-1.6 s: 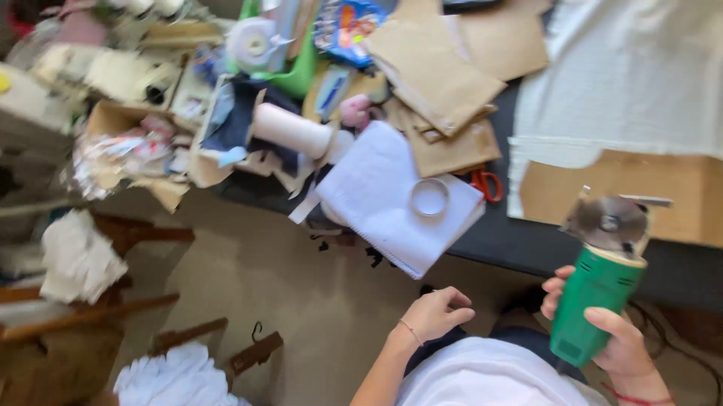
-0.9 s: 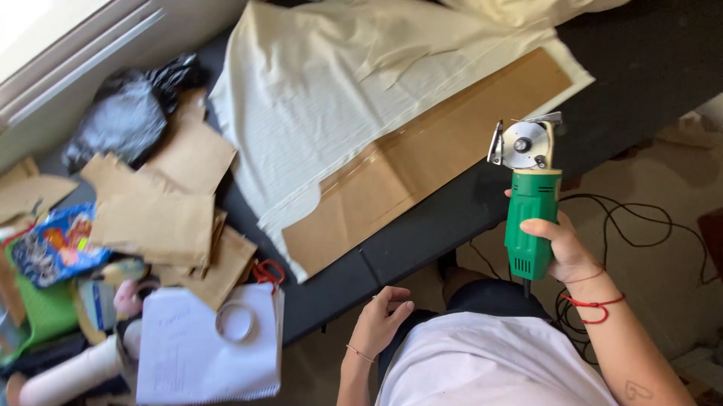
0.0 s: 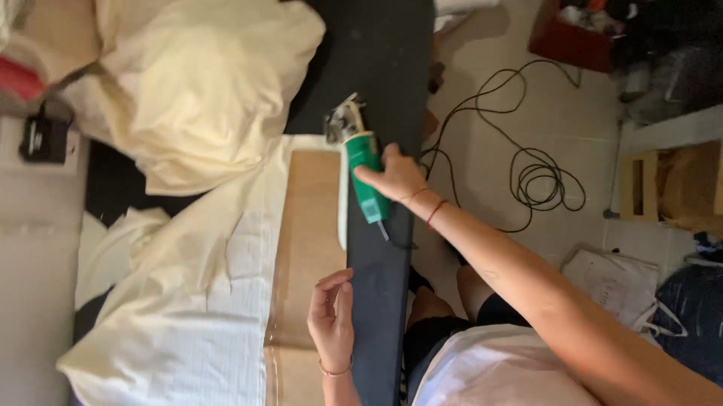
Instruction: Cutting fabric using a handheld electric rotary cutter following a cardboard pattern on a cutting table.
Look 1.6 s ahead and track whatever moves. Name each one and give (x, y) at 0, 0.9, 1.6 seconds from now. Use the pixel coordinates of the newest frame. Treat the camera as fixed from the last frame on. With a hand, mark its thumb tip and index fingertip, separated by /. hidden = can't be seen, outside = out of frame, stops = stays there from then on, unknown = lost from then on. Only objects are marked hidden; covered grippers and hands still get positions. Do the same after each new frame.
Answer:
left hand: (345, 287)/(349, 280) outside outside
right hand: (357, 169)/(383, 166) outside outside

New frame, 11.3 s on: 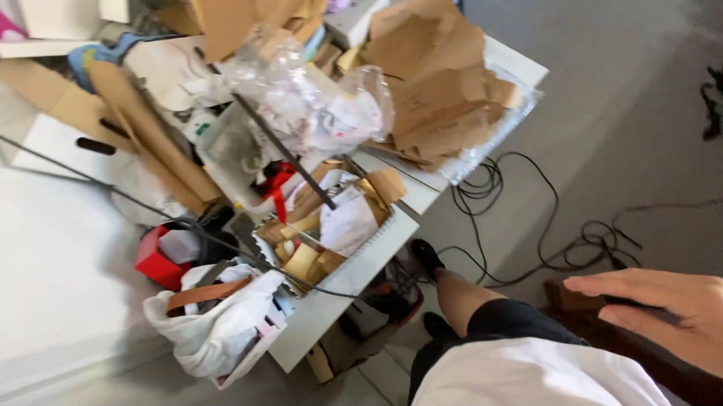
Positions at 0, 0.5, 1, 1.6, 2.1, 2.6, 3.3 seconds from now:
right hand: (604, 306)/(569, 278) outside outside outside outside outside outside

